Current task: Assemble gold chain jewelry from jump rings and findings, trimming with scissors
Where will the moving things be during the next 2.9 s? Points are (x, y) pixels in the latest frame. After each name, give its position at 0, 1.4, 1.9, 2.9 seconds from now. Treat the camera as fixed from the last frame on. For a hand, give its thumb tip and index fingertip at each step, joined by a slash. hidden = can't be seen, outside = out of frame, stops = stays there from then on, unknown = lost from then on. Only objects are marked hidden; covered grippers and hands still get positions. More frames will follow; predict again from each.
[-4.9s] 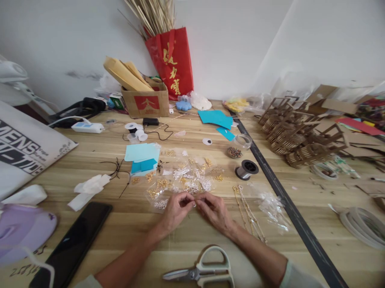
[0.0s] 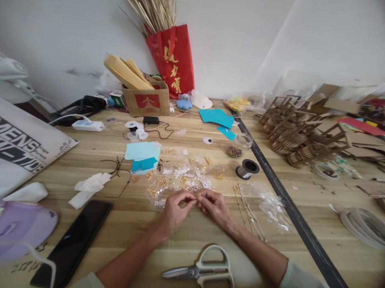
thin strand with small beads and gold findings: (196, 199) (193, 196) (189, 195) (185, 191)
left hand: (195, 201)/(196, 203) (189, 193)/(190, 198) (189, 193)/(189, 196) (187, 190)/(184, 192)
right hand: (198, 197)/(197, 202) (200, 198)/(201, 204) (196, 202)/(193, 207) (240, 201)/(238, 205)

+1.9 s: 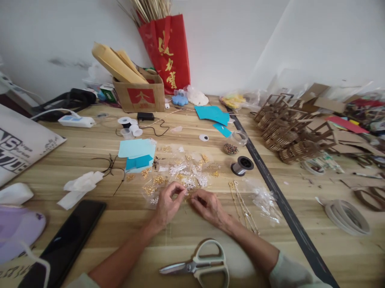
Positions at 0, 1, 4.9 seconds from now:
right hand: (192, 200)/(190, 204) (235, 197)/(233, 200) (208, 197)/(202, 183)

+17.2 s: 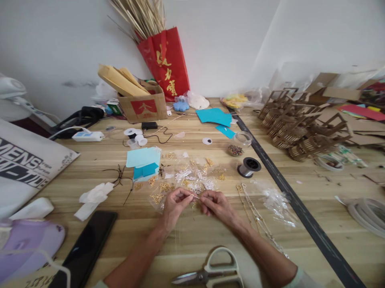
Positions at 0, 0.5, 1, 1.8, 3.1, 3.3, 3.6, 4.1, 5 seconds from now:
cream-handled scissors: (207, 276) (207, 276) (207, 276) (207, 276) (217, 250) (217, 241) (215, 227) (212, 217) (209, 222)
thin strand with small beads and gold findings: (196, 197) (195, 197) (195, 197) (191, 197) (189, 194) (189, 194) (187, 192) (187, 192) (185, 188)
left hand: (194, 197)/(193, 198) (193, 196)/(191, 197) (193, 195)/(190, 197) (192, 195)/(188, 196) (188, 193)/(185, 193) (188, 193)/(185, 193) (186, 191)/(185, 192) (186, 191)/(184, 193) (181, 189)/(181, 188)
right hand: (199, 197)/(202, 206) (199, 200)/(198, 206) (199, 201)/(198, 209) (206, 210)/(205, 213) (226, 260)/(215, 249) unknown

